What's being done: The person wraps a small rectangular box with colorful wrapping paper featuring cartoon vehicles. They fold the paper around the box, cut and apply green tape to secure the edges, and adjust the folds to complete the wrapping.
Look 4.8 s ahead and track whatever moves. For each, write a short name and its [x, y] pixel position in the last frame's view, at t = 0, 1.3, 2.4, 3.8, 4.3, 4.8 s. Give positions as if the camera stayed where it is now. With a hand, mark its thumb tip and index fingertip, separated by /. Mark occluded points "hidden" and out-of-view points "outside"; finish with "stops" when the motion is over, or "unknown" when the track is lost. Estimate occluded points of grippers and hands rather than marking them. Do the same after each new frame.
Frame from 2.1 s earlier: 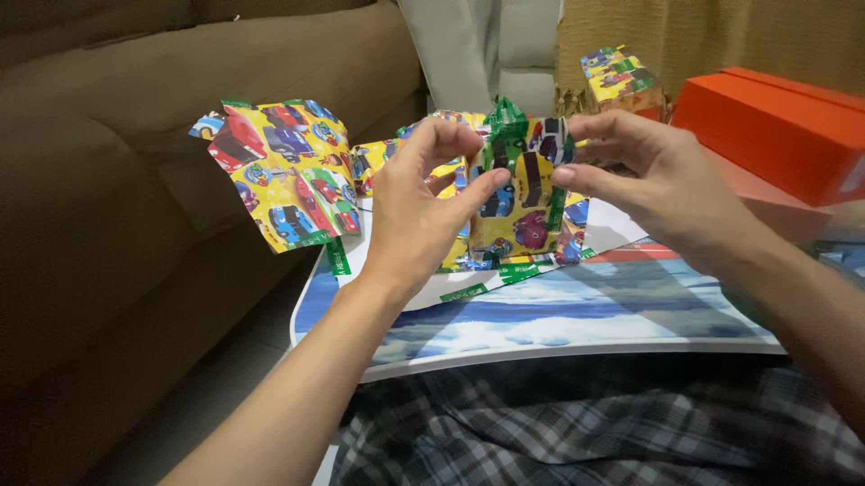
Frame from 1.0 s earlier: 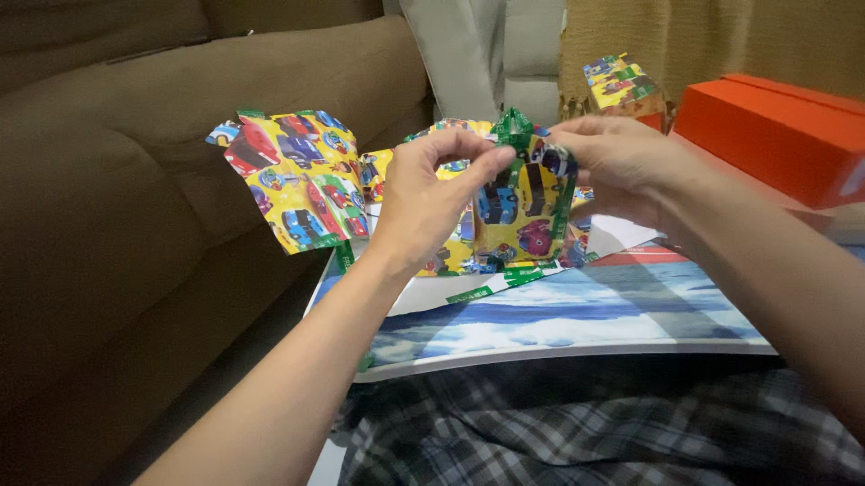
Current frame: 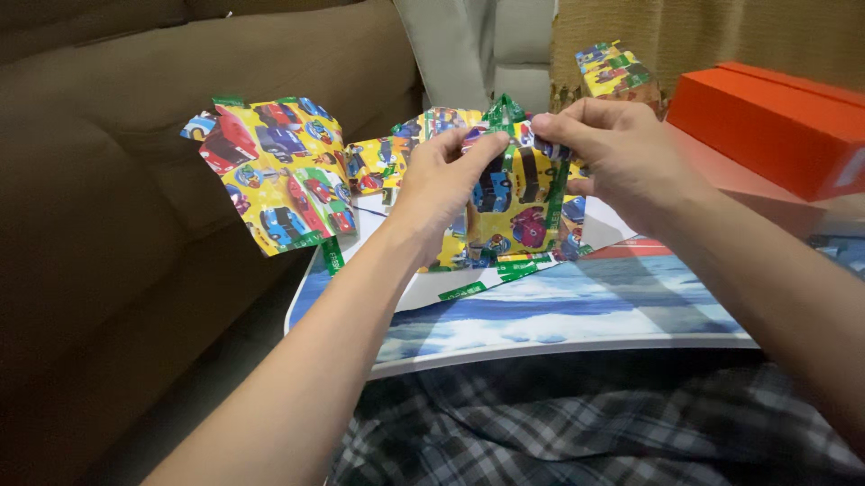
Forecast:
small box in cartoon vehicle wrapping paper: [516, 193] [517, 202] [487, 115] stops
green tape roll: hidden [840, 285] [784, 294] [665, 148] [617, 185] [634, 185]
black and green scissors: hidden [763, 258] [714, 247] [781, 120] [737, 164] [765, 171]
left hand: [500, 136]/[493, 136] [524, 162]/[518, 149] [505, 122]/[410, 57] [588, 107]/[633, 121] [607, 118]/[580, 165] [614, 135]/[613, 166]
right hand: [541, 124]/[546, 135] [553, 130]/[531, 132] [677, 249]/[689, 232] [731, 71]/[686, 107] [675, 123]/[664, 163] [693, 148]/[662, 151]

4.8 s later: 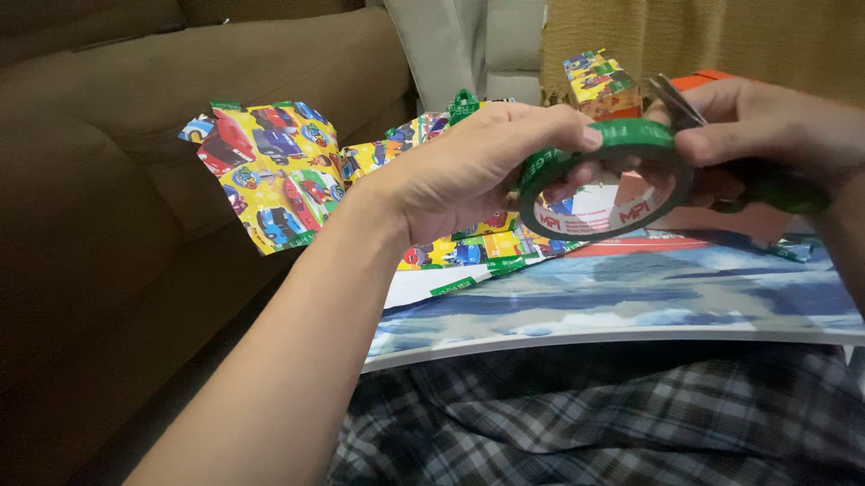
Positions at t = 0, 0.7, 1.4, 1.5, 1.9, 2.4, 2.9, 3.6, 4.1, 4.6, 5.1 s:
green tape roll: [604, 180] [607, 190] [604, 126] [609, 103] [605, 78] [585, 157] [601, 141] [593, 156] [578, 159] [585, 174] [581, 148]
black and green scissors: [737, 169] [745, 171] [710, 146] [713, 138] [704, 157] [693, 165] [709, 153] [690, 164] [694, 168] [673, 221] [657, 206]
left hand: [590, 133]/[591, 163] [582, 158]/[589, 194] [573, 83]/[555, 67] [573, 84]/[552, 58] [561, 105]/[538, 46] [573, 108]/[561, 103] [589, 95]/[581, 72] [596, 93]/[563, 55] [553, 124]/[547, 110] [546, 135]/[546, 133] [549, 105]/[543, 92]
right hand: [673, 147]/[644, 150] [664, 160]/[647, 162] [646, 85]/[640, 135] [663, 70]/[654, 109] [644, 79]/[624, 118] [609, 113]/[603, 132] [636, 90]/[629, 111] [626, 101]/[627, 141] [612, 114]/[609, 124] [555, 204]/[595, 183] [556, 178]/[589, 134]

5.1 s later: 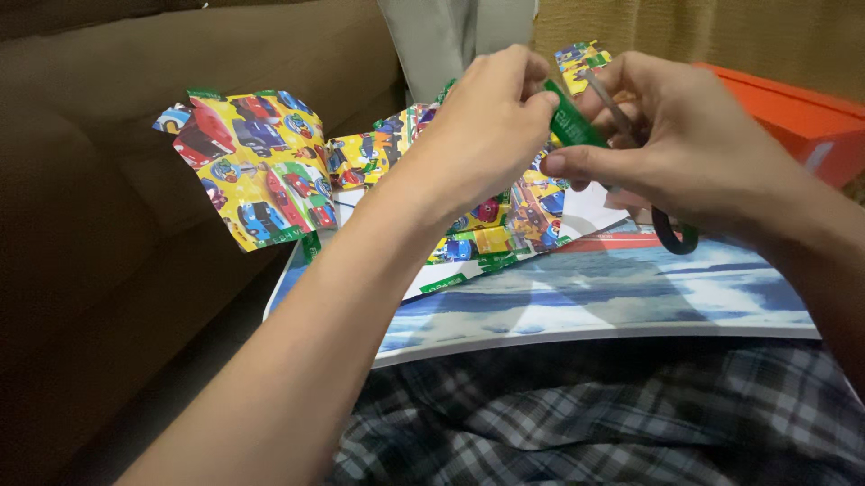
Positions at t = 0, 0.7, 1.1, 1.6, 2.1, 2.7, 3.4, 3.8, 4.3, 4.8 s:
green tape roll: [578, 135] [630, 124] [632, 115] [625, 113] [635, 105] [582, 123] [600, 126] [606, 126] [629, 144] [588, 220]
black and green scissors: [655, 196] [745, 159] [744, 156] [737, 144] [733, 150] [733, 184] [678, 174] [723, 160] [703, 173] [689, 168]
left hand: [542, 95]/[536, 82] [633, 62]/[601, 25] [632, 37]/[595, 26] [630, 38]/[580, 21] [643, 28]/[619, 35] [627, 162]/[623, 140] [638, 121]/[642, 138] [642, 129]/[609, 169] [652, 145]/[621, 189] [626, 162]/[624, 219]
right hand: [550, 169]/[583, 125] [678, 49]/[643, 86] [688, 36]/[636, 71] [688, 32]/[639, 76] [694, 34]/[643, 78] [624, 98]/[628, 89] [634, 109]/[627, 123] [662, 83]/[652, 97] [647, 126]/[659, 122] [648, 142]/[660, 139]

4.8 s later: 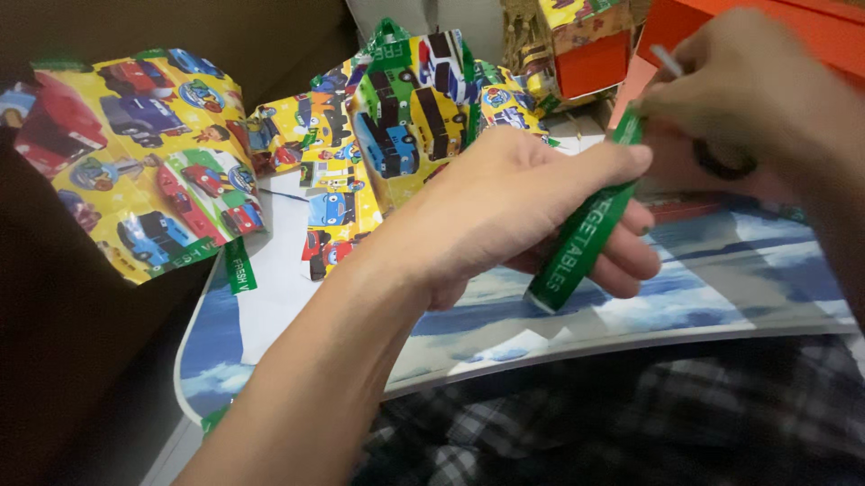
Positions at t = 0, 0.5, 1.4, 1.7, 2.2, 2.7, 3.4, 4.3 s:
green tape roll: [581, 236] [597, 254] [572, 251] [579, 279] [581, 285] [561, 295] [562, 306] [554, 311]
black and green scissors: [716, 149] [738, 154] [711, 285] [726, 325] [726, 325] [726, 325] [726, 325] [747, 294]
left hand: [637, 154]/[632, 231] [646, 174]/[628, 235] [576, 115]/[561, 186] [704, 208]/[637, 231] [686, 212]/[641, 245] [659, 239]/[621, 267] [643, 238]/[602, 286] [607, 233]/[593, 289]
right hand: [651, 110]/[665, 104] [650, 112]/[671, 97] [678, 197]/[686, 227] [613, 165]/[620, 195] [622, 187]/[623, 189] [638, 165]/[638, 208] [682, 238]/[726, 252] [765, 248]/[783, 320]

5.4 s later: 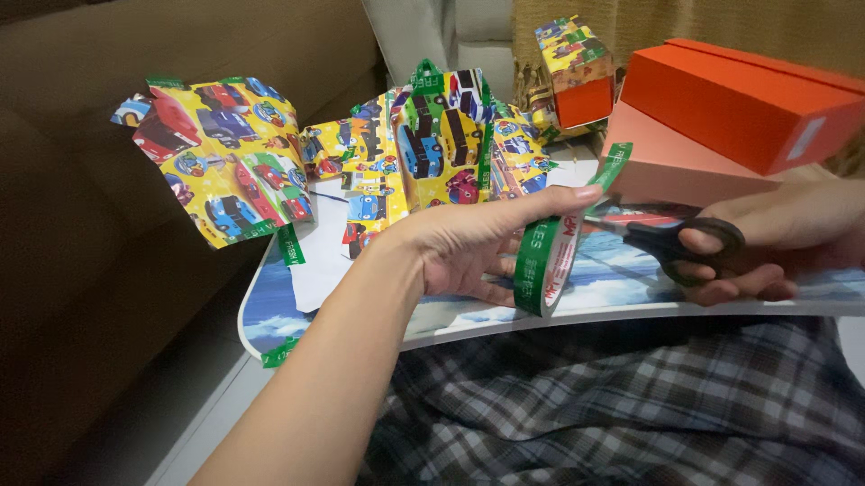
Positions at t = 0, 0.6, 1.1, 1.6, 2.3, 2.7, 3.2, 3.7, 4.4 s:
green tape roll: [547, 262] [639, 224] [712, 256] [688, 256] stops
black and green scissors: [655, 236] [768, 97] [813, 66] [763, 121] [677, 102] [661, 91] [658, 110] [719, 209] [662, 208]
left hand: [589, 191]/[578, 248] [672, 275]/[641, 163] [733, 306]/[753, 247] [581, 200]/[588, 207] [596, 173]/[602, 185] [572, 167]/[581, 177] [586, 201]/[577, 214] [565, 196]/[565, 205] [577, 205]/[575, 211]
right hand: [673, 236]/[713, 277] [828, 103]/[775, 166] outside/[808, 155] [759, 162]/[763, 188] [690, 129]/[656, 169] [677, 97]/[644, 156] [665, 107]/[642, 166] [756, 202]/[762, 245] [691, 191]/[728, 248]

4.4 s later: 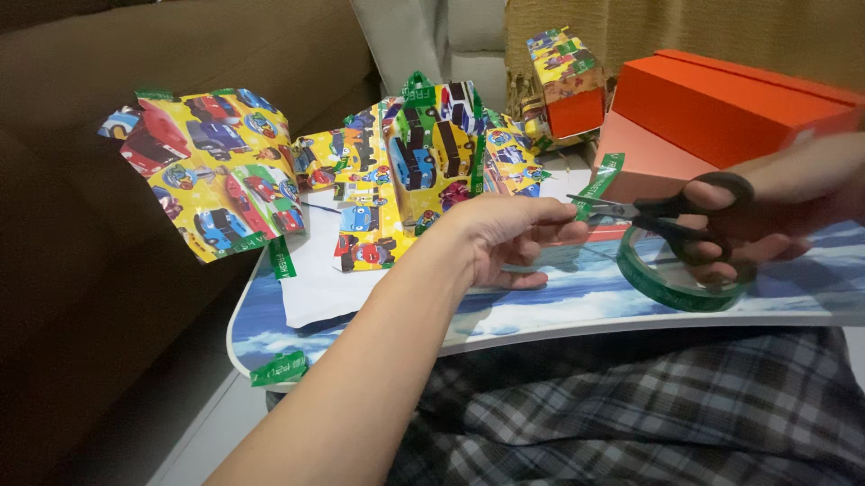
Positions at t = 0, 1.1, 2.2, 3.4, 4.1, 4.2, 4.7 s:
black and green scissors: [655, 216] [679, 220] [689, 203] [675, 218] [648, 253] stops
small green tape piece: hidden [536, 164] [553, 162] hidden [516, 132] [517, 148] [487, 161]
small green tape piece: hidden hidden hidden [586, 198] [555, 192] [553, 207] [527, 219]
left hand: [571, 212]/[570, 218] [558, 182]/[538, 176] [586, 196]/[583, 192] [582, 178]/[565, 183] [526, 176]/[528, 145] [524, 193]/[514, 151] [505, 206]/[487, 170]
right hand: [684, 198]/[721, 254] [714, 218]/[747, 259] [710, 186]/[752, 233] [682, 225]/[726, 239] [622, 185]/[633, 192] [592, 157]/[585, 173] [537, 206]/[542, 202]

